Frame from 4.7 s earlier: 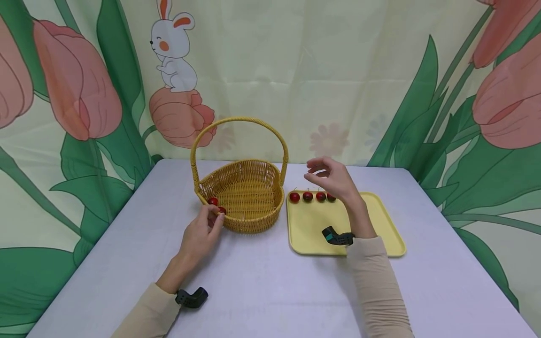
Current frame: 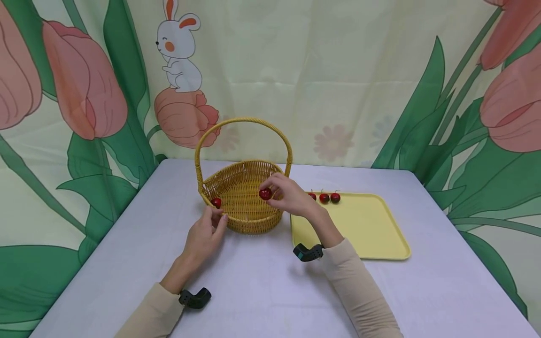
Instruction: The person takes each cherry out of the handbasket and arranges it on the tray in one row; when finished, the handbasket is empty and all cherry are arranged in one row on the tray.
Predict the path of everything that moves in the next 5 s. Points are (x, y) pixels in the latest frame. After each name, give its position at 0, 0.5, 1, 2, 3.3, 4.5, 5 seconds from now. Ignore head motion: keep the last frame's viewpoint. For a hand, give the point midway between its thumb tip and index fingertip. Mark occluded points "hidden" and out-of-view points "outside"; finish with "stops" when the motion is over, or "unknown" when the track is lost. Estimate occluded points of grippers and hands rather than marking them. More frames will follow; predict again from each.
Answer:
red cherry: (265, 194) (280, 183) (318, 170) (344, 187) (347, 197) stops
right hand: (266, 198) (279, 186) (318, 172) (346, 186) (348, 197) (345, 177) (328, 165)

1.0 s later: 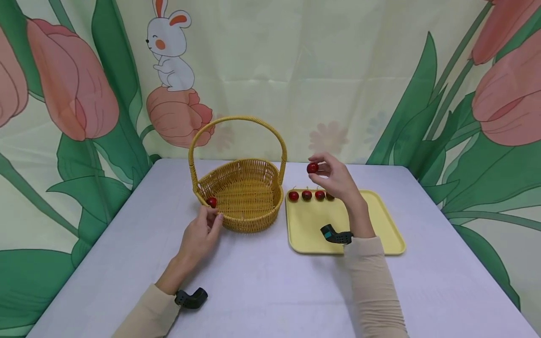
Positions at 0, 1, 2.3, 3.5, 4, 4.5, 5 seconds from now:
red cherry: (312, 168) (339, 184) (342, 194) stops
right hand: (313, 169) (341, 183) (344, 194) (340, 174) (323, 162) (295, 163) (263, 174)

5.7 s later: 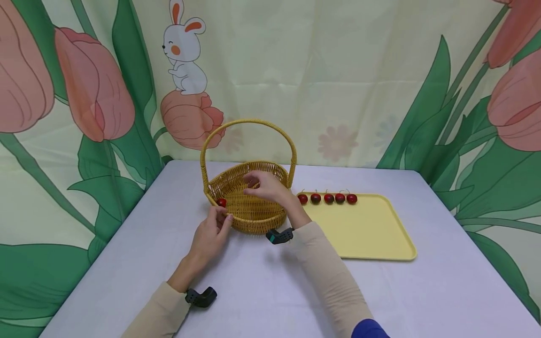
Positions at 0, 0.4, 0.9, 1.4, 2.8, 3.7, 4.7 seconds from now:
red cherry: (221, 203) (221, 203) (221, 203) (224, 203) (229, 206) (237, 207) (269, 195)
right hand: (245, 186) (232, 191) (226, 200) (221, 207) (228, 212) (234, 214) (267, 199)

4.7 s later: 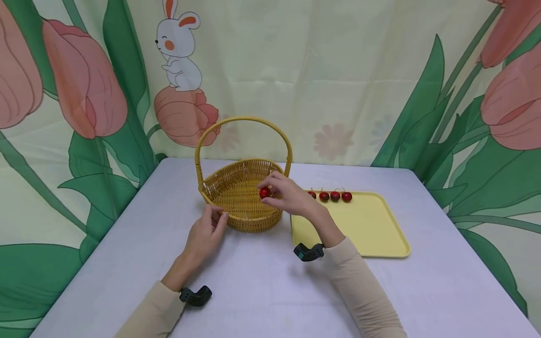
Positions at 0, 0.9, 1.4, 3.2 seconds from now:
red cherry: (265, 193) (314, 172) (335, 172) (359, 195)
right hand: (263, 197) (312, 176) (335, 172) (361, 195)

